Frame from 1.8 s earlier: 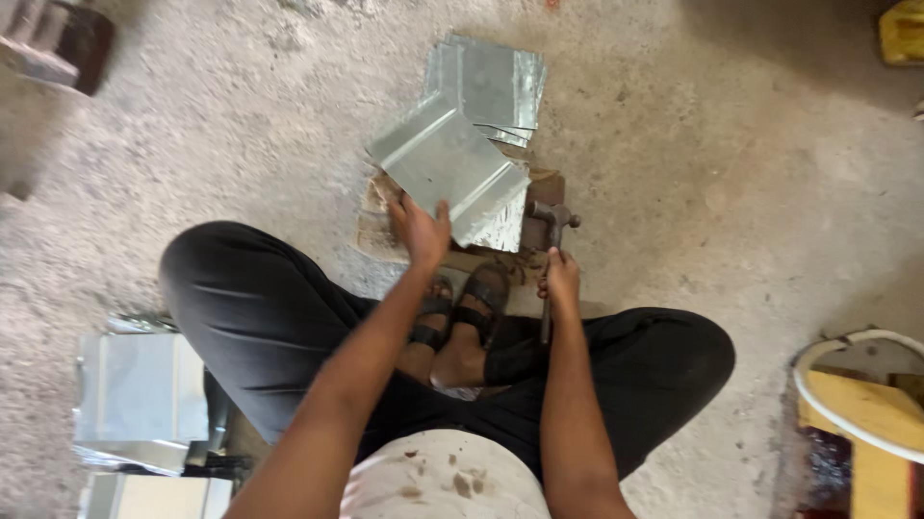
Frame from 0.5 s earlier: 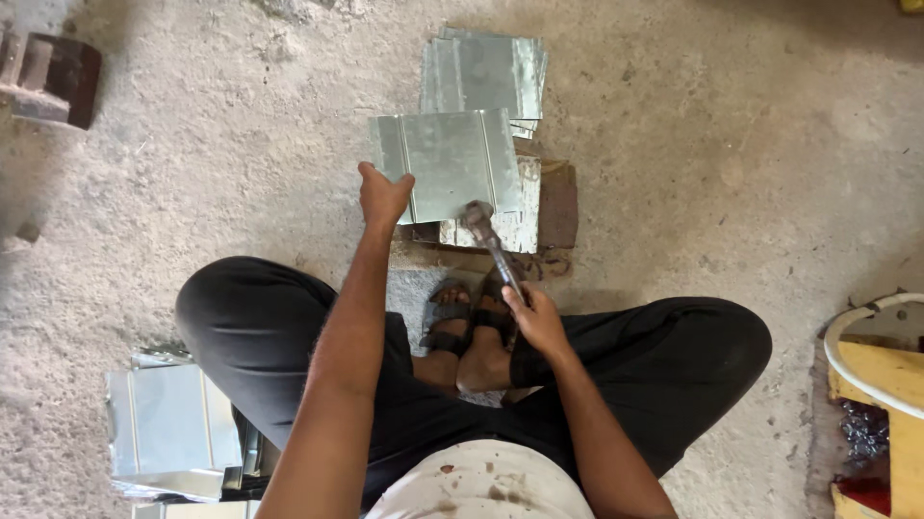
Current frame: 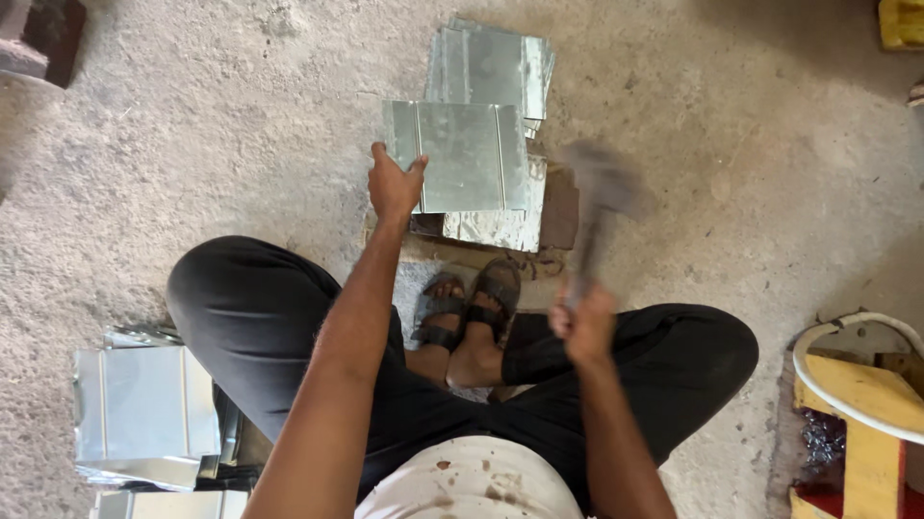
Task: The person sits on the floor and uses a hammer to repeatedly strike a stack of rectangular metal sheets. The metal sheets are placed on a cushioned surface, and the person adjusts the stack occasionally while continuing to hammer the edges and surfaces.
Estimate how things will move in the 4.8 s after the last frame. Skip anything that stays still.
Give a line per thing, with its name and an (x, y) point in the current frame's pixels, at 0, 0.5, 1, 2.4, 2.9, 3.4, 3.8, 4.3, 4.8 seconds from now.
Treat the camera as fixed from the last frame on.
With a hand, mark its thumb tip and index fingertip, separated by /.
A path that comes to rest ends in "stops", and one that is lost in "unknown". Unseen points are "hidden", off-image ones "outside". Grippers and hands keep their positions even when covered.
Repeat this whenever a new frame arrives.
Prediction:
ball-peen hammer: (592, 228) (555, 241) (844, 418) (892, 378) (680, 194) (528, 234) (826, 326) (658, 199) (532, 242)
stack of ribbed rectangular metal sheets: (455, 157) (459, 150) (459, 156) (459, 158) (460, 163) (457, 160) (459, 175) (459, 187) (458, 186)
left hand: (426, 160)/(383, 148) (426, 155)/(386, 141) (433, 156)/(386, 147) (433, 156)/(386, 144) (434, 161)/(386, 145) (434, 162)/(382, 146) (434, 175)/(382, 156) stops
right hand: (576, 280)/(567, 292) (538, 291)/(542, 282) (805, 421)/(730, 349) (890, 397)/(819, 326) (666, 265)/(627, 269) (529, 267)/(524, 287) (799, 350)/(714, 304) (645, 273)/(608, 286) (539, 286)/(527, 311)

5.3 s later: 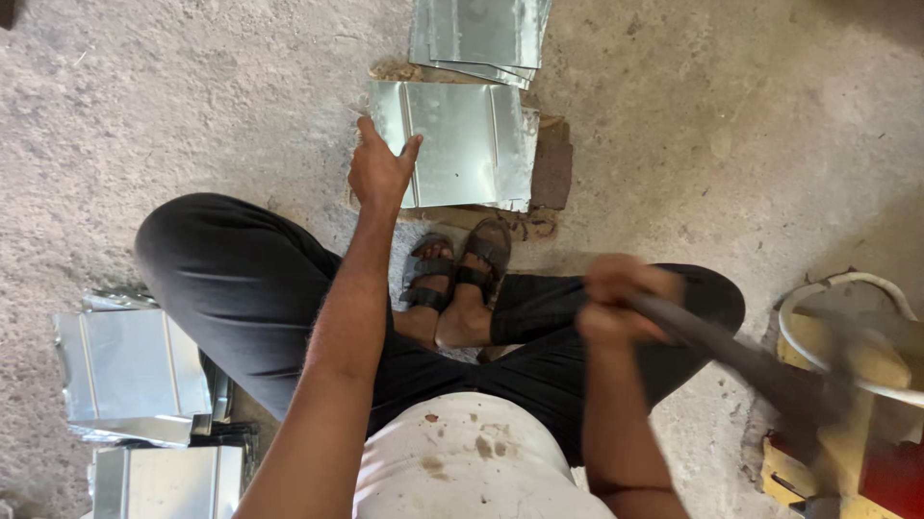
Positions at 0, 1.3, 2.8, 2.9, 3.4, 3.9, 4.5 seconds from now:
ball-peen hammer: (729, 353) (811, 364) (544, 205) (534, 187) (676, 282) (861, 281) (817, 185)
right hand: (658, 337)/(628, 281) (706, 327)/(670, 280) (537, 236)/(532, 249) (544, 230)/(529, 249) (623, 272)/(601, 250) (810, 305)/(741, 252) (759, 233)/(702, 236)

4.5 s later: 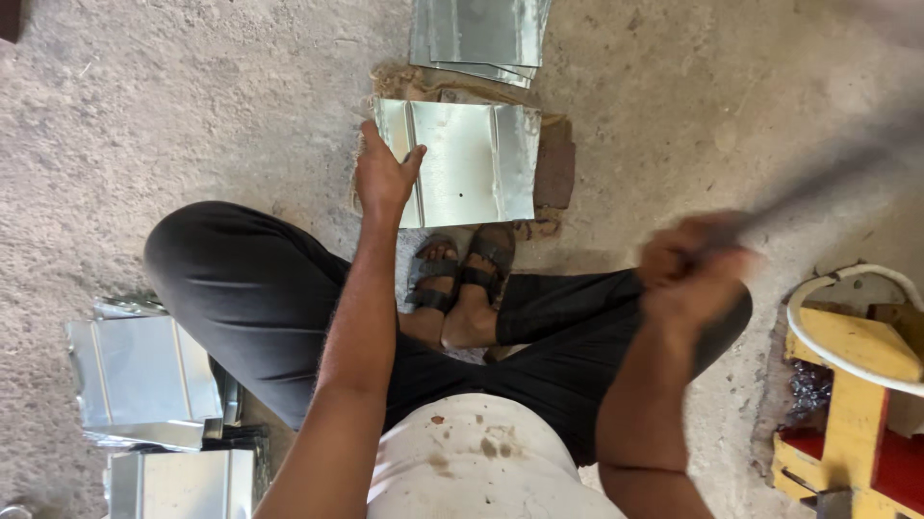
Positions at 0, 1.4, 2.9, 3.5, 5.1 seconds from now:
ball-peen hammer: (816, 185) (867, 291) (781, 301) (849, 277) (521, 163)
right hand: (759, 233)/(702, 237) (824, 293)/(750, 253) (655, 262)/(627, 230) (766, 288)/(724, 236) (547, 193)/(537, 212)

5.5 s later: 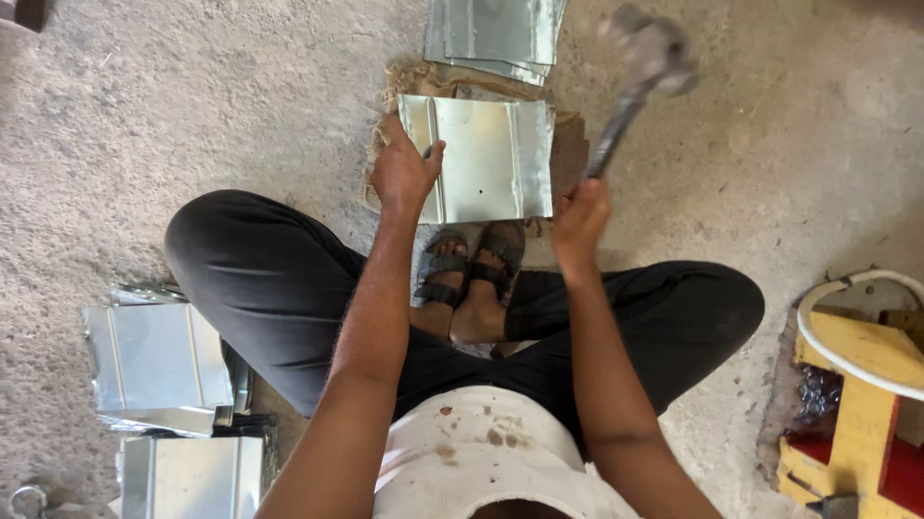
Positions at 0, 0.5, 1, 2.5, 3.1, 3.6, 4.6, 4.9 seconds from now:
ball-peen hammer: (618, 123) (595, 182) (586, 205) (554, 226) (885, 425) (571, 220) (886, 401) (536, 232)
stack of ribbed rectangular metal sheets: (475, 159) (467, 125) (458, 132) (459, 131) (462, 127) (465, 120) (471, 122) (471, 115)
left hand: (440, 146)/(388, 117) (411, 102)/(386, 86) (507, 221)/(507, 236) (419, 135)/(387, 114) (426, 127)/(387, 100) (426, 123)/(393, 97) stops
right hand: (591, 184)/(568, 199) (591, 222)/(572, 241) (581, 221)/(567, 239) (550, 267)/(542, 279) (793, 369)/(755, 334) (563, 270)/(559, 286) (877, 420)/(814, 339) (547, 266)/(541, 286)

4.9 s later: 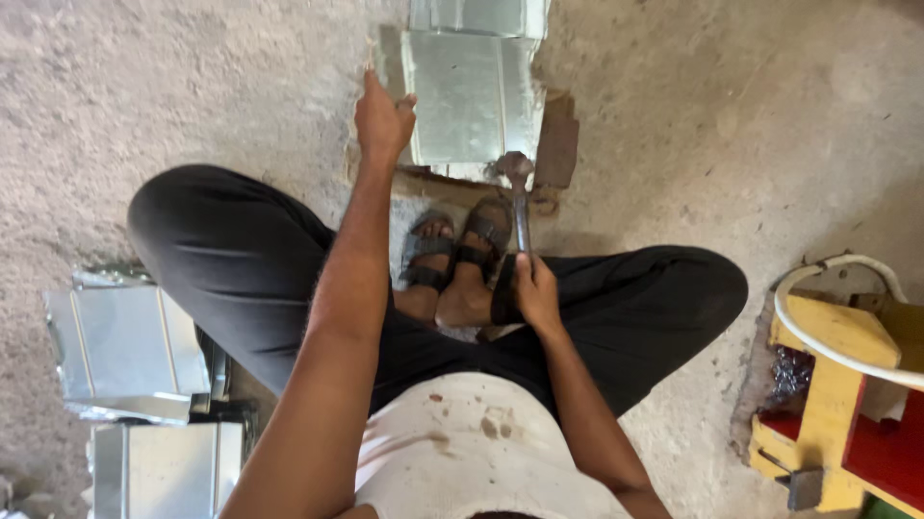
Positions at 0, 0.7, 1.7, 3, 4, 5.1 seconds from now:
ball-peen hammer: (521, 219) (526, 205) (865, 313) (797, 183) (657, 237) (900, 259)
stack of ribbed rectangular metal sheets: (456, 98) (456, 100) (459, 103) (460, 112) (460, 112) (462, 120)
left hand: (411, 101)/(374, 76) (413, 102)/(374, 74) (413, 103)/(379, 82) (414, 110)/(376, 81) (416, 111)/(378, 83) (415, 116)/(385, 94)
right hand: (532, 254)/(526, 274) (528, 240)/(524, 259) (836, 336)/(765, 284) (727, 251)/(693, 242) (600, 239)/(584, 233) (892, 284)/(834, 230)

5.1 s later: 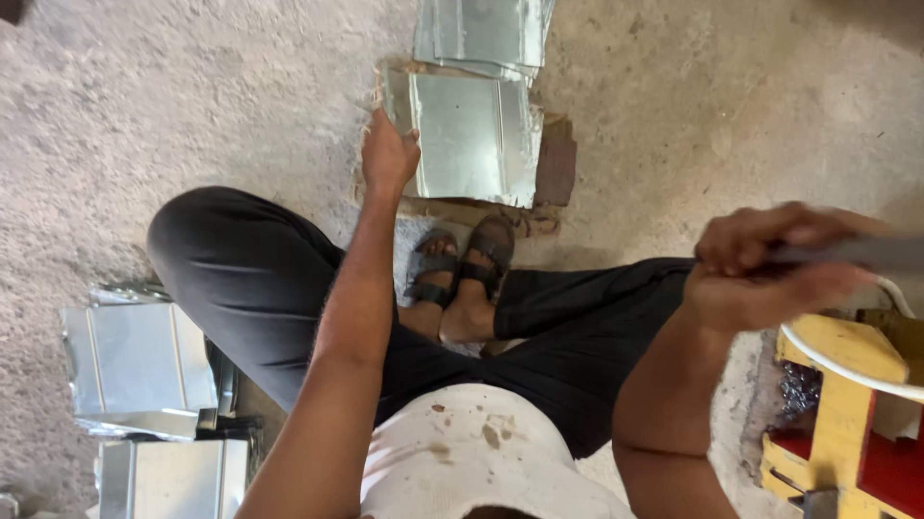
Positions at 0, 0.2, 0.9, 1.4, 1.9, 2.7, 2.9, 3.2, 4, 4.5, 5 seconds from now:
ball-peen hammer: (873, 255) (740, 271) (676, 228) (854, 275) (645, 131) (796, 167) (800, 293) (565, 163) (679, 144) (530, 176) (694, 240)
stack of ribbed rectangular metal sheets: (459, 136) (458, 136) (458, 137) (462, 140) (460, 141) (458, 151) (458, 153) (459, 157) (462, 154) (460, 160) (463, 165)
left hand: (414, 132)/(385, 112) (413, 136)/(384, 115) (414, 137)/(385, 117) (416, 136)/(386, 110) (414, 140)/(383, 111) (413, 149)/(384, 129) (412, 151)/(379, 132) (414, 145)/(381, 123) (417, 151)/(391, 136) (415, 156)/(384, 126) (418, 166)/(386, 144)
right hand: (867, 279)/(812, 230) (618, 240)/(605, 224) (600, 248)/(584, 241) (810, 282)/(760, 238) (633, 213)/(611, 233) (746, 215)/(702, 220) (695, 273)/(668, 250) (568, 214)/(552, 239) (656, 213)/(635, 230) (541, 219)/(526, 238) (614, 233)/(597, 220)

